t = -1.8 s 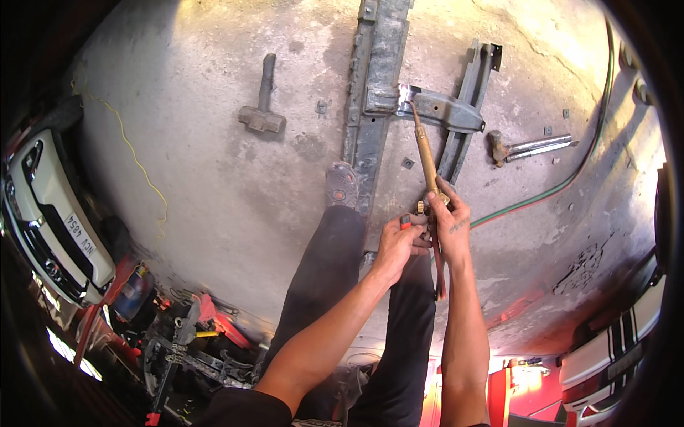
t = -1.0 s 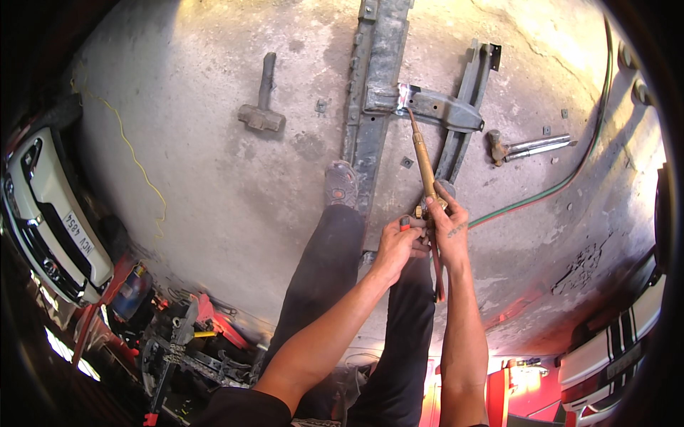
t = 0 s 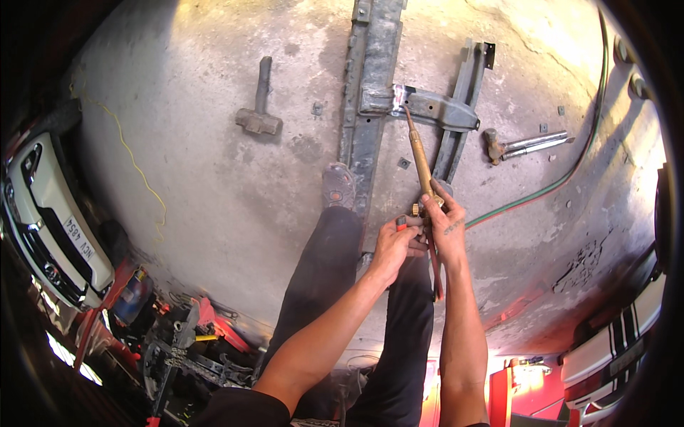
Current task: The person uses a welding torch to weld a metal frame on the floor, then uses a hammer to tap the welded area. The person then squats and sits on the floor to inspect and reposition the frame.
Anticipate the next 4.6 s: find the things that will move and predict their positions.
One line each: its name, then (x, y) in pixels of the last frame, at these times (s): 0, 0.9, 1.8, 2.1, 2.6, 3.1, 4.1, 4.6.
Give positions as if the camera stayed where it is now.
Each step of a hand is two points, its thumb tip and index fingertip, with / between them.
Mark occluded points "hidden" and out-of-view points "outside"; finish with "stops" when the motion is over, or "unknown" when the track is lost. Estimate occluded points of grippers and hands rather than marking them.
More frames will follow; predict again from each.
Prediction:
brass welding torch with hoses: (422, 168) (423, 163) (430, 147) (422, 154) (422, 159) (434, 165) (428, 164) (423, 164)
sledgehammer with dark handle: (261, 107) (261, 107) (261, 107) (261, 107) (261, 107) (263, 91) (296, 179) (354, 180)
small red lighter: (401, 225) (403, 222) (401, 213) (387, 207) (311, 170) (302, 166) stops
left hand: (415, 227)/(421, 222) (419, 223)/(427, 219) (415, 209)/(421, 204) (396, 204)/(398, 200) (313, 170)/(309, 166) (260, 112)/(258, 106) (287, 209)/(286, 204) (320, 205)/(323, 190)
right hand: (426, 197)/(431, 184) (427, 189)/(433, 177) (437, 177)/(442, 163) (428, 188)/(434, 174) (435, 195)/(440, 179) (442, 202)/(448, 189) (435, 200)/(438, 186) (430, 200)/(431, 186)

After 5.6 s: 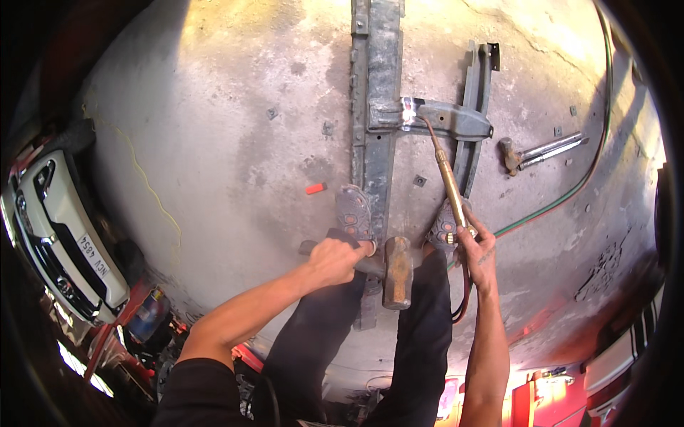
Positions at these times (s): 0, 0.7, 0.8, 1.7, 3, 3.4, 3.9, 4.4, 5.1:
brass welding torch with hoses: (450, 188) (447, 177) (447, 179) (446, 174) (442, 173) (451, 170) (447, 184) (448, 177) (451, 180)
sledgehammer with dark handle: (376, 267) (418, 169) (342, 188) (357, 161) (474, 273) (489, 244) (340, 243) (286, 164) (332, 111)
left hand: (349, 263)/(357, 251) (311, 202)/(306, 183) (288, 206)/(278, 186) (304, 211)/(298, 207) (386, 277)/(388, 255) (434, 228)/(443, 212) (336, 252)/(337, 244) (339, 193)/(336, 191) (378, 136)/(371, 138)
right hand: (458, 227)/(462, 210) (450, 213)/(451, 196) (451, 220)/(452, 202) (450, 213)/(450, 197) (451, 212)/(453, 195) (462, 214)/(465, 192) (461, 222)/(466, 205) (461, 218)/(467, 201) (464, 215)/(467, 199)

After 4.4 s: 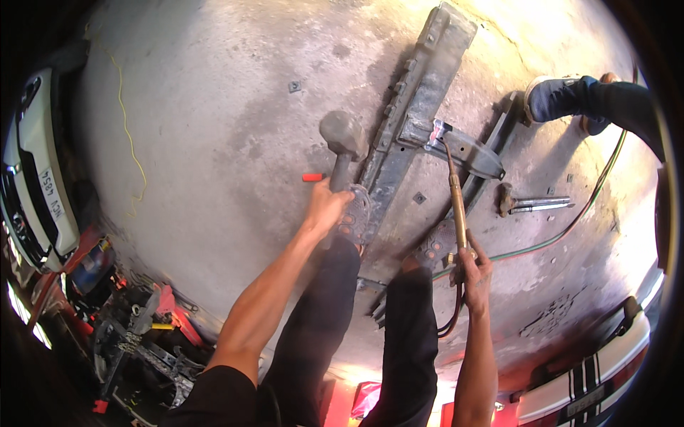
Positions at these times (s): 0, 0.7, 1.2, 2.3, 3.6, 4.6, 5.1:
sledgehammer with dark handle: (341, 158) (399, 121) (352, 110) (292, 125) (321, 145) stops
left hand: (354, 195)/(350, 192) (412, 153)/(404, 151) (382, 139)/(371, 143) (293, 145)/(291, 154) (432, 334)/(434, 325) (428, 285)/(431, 279) (436, 273)/(435, 262)
right hand: (463, 249)/(467, 233) (465, 246)/(467, 231) (465, 247)/(466, 233) (469, 246)/(472, 230) (457, 244)/(460, 228) (461, 238)/(462, 222) (462, 236)/(463, 220)

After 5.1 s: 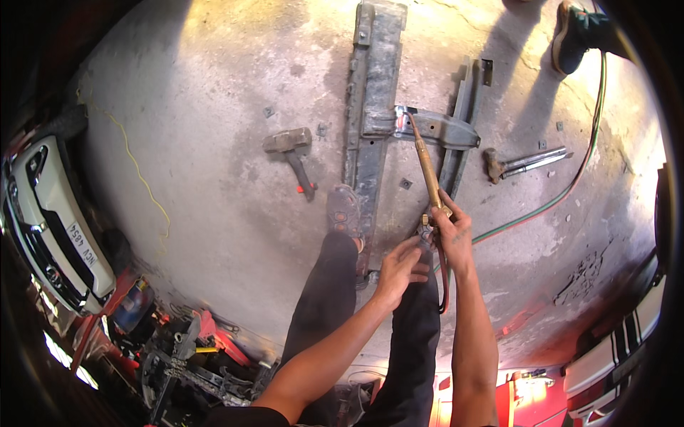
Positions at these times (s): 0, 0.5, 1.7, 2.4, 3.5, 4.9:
brass welding torch with hoses: (429, 176) (429, 176) (426, 185) (425, 185) (425, 191) (452, 213)
left hand: (419, 250)/(421, 241) (423, 242)/(423, 229) (422, 244)/(423, 232) (421, 242)/(424, 231) (422, 247)/(423, 237) (447, 268)/(444, 266)
right hand: (436, 210)/(439, 194) (436, 210)/(440, 193) (433, 221)/(439, 205) (432, 222)/(438, 205) (433, 226)/(438, 211) (457, 263)/(464, 243)

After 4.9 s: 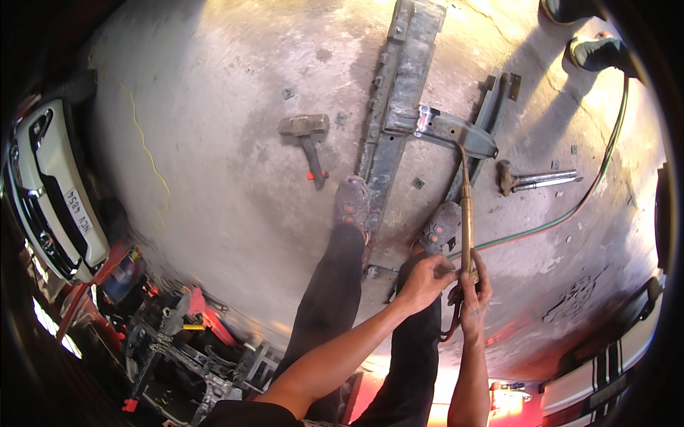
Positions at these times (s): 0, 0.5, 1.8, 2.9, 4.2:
brass welding torch with hoses: (467, 222) (506, 234) (523, 222) (516, 220) (516, 220)
left hand: (453, 274)/(450, 272) (465, 291)/(468, 270) (439, 288)/(445, 282) (298, 387)/(306, 379) (148, 265)/(157, 256)
right hand: (465, 272)/(473, 252) (503, 278)/(501, 261) (501, 259)/(505, 254) (516, 359)/(518, 340) (331, 407)/(340, 398)

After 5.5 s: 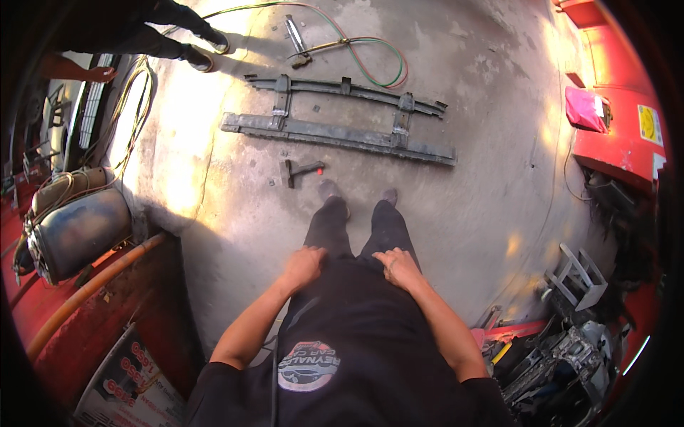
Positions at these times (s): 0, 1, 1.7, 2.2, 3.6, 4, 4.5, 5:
gray metal bumper frame: (337, 137) (337, 137) (335, 135) (336, 125) (342, 87) (354, 89) (360, 81) (359, 75)
left hand: (318, 263)/(324, 252) (322, 147)/(320, 153) (315, 135)/(319, 136) (316, 122)/(320, 121) (394, 166)/(397, 164) (344, 91)/(341, 79) (346, 81)/(343, 70) (348, 73)/(345, 63)
right hand: (389, 267)/(377, 251) (359, 152)/(355, 140) (353, 143)/(348, 130) (365, 130)/(353, 119) (358, 87)/(361, 82) (356, 85)/(360, 81) (364, 138)/(365, 128) (368, 160)/(369, 153)

